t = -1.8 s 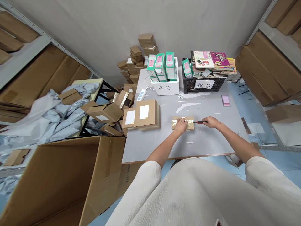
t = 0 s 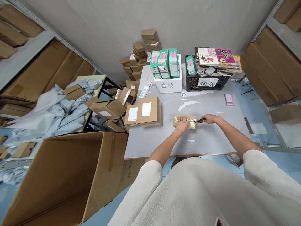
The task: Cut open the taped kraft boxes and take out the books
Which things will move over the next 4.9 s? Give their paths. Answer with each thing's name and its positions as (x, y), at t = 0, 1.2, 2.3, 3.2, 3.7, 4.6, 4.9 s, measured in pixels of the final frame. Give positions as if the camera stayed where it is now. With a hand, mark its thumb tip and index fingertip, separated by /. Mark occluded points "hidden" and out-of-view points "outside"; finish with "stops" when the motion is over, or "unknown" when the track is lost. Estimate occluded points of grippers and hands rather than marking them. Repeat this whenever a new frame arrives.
red and black utility knife: (200, 121) (203, 122) (201, 123) (198, 117) (193, 117) (194, 118) (196, 119)
left hand: (186, 128)/(189, 122) (187, 120)/(190, 115) (188, 121)/(189, 115) (188, 126)/(187, 119) (182, 124)/(183, 122) (184, 126)/(186, 119) (186, 128)/(187, 122)
right hand: (203, 122)/(202, 122) (204, 122)/(203, 124) (204, 125)/(201, 122) (199, 119)/(197, 116) (193, 120)/(193, 119) (192, 120)/(193, 121) (197, 120)/(197, 122)

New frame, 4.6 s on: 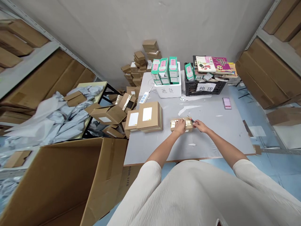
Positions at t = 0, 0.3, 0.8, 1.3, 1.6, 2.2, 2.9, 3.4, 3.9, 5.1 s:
red and black utility knife: (194, 122) (196, 123) (199, 123) (197, 126) (200, 129) (198, 127) (197, 127) (197, 127) (199, 125) (205, 123)
right hand: (192, 123)/(193, 124) (197, 123)/(197, 126) (199, 125)/(200, 126) (197, 128)/(199, 128) (198, 130)/(201, 131) (199, 128)/(197, 126) (199, 129)/(196, 125) (199, 129)/(196, 125) (200, 128)/(198, 124) (207, 127)/(206, 125)

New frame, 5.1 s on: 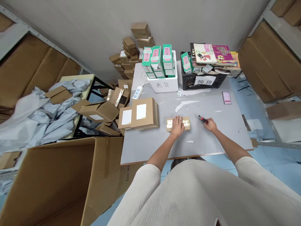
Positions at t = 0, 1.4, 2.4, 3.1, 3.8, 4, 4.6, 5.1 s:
small taped kraft box: (178, 124) (187, 123) stops
red and black utility knife: (203, 120) hidden (204, 129) stops
left hand: (183, 124)/(183, 118) (179, 126)/(178, 118) (178, 127)/(176, 117) (177, 128)/(178, 124) (180, 132)/(181, 128) (181, 131)/(182, 128) (180, 131)/(182, 122) (179, 131)/(180, 116)
right hand: (205, 123)/(205, 121) (195, 123)/(193, 118) (195, 117)/(194, 117) (195, 116)/(194, 115) (193, 120)/(194, 116) stops

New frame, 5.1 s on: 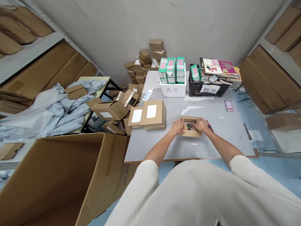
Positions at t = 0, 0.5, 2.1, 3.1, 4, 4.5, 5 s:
small pink illustrated book: (190, 127) (190, 127) (186, 127) (191, 115) (183, 113) (180, 115) (179, 116)
white translucent wrapping sleeve: hidden (193, 127) (187, 128) (195, 117) (187, 118) (192, 116) (188, 125)
left hand: (184, 133)/(185, 119) (185, 134)/(185, 119) (184, 134)/(184, 118) (187, 120)/(180, 112) (185, 112)/(182, 112) (177, 110)/(176, 113) (175, 112)/(175, 114)
right hand: (196, 125)/(198, 120) (206, 124)/(206, 116) (187, 126)/(187, 126) (200, 111)/(199, 111) (190, 115)/(189, 117) (196, 115)/(196, 115) (189, 125)/(189, 127)

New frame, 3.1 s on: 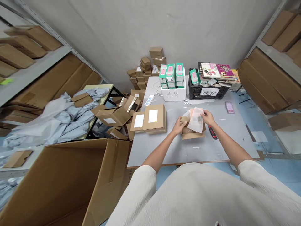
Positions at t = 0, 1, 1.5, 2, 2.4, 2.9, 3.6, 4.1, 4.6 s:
small pink illustrated book: (192, 118) (184, 116) (180, 118) (179, 120) (183, 119) (186, 117) (184, 119) (180, 116) (179, 118)
white translucent wrapping sleeve: (196, 120) (188, 122) (193, 119) (190, 128) stops
left hand: (188, 123)/(181, 115) (186, 116)/(183, 116) (178, 114)/(177, 117) (176, 115)/(176, 117) (180, 114)/(179, 116) (187, 116)/(186, 116) (180, 115)/(180, 116) (183, 116)/(183, 118) (177, 116)/(177, 117)
right hand: (200, 114)/(200, 114) (190, 118)/(190, 121) (197, 117)/(197, 118) (191, 128)/(191, 130) (188, 120)/(188, 123) (188, 121)/(187, 121) (188, 120)/(189, 120) (182, 123)/(180, 123) (186, 123)/(187, 122)

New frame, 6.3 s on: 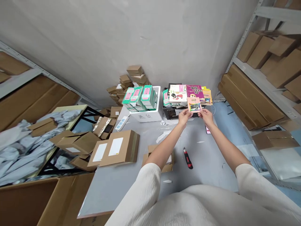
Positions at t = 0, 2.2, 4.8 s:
small taped kraft box: (159, 159) (167, 156) hidden
left hand: (192, 110)/(190, 109) (152, 153)/(150, 149) (73, 159)/(79, 154)
right hand: (199, 109)/(200, 110) (179, 154)/(180, 150) (104, 143)/(113, 136)

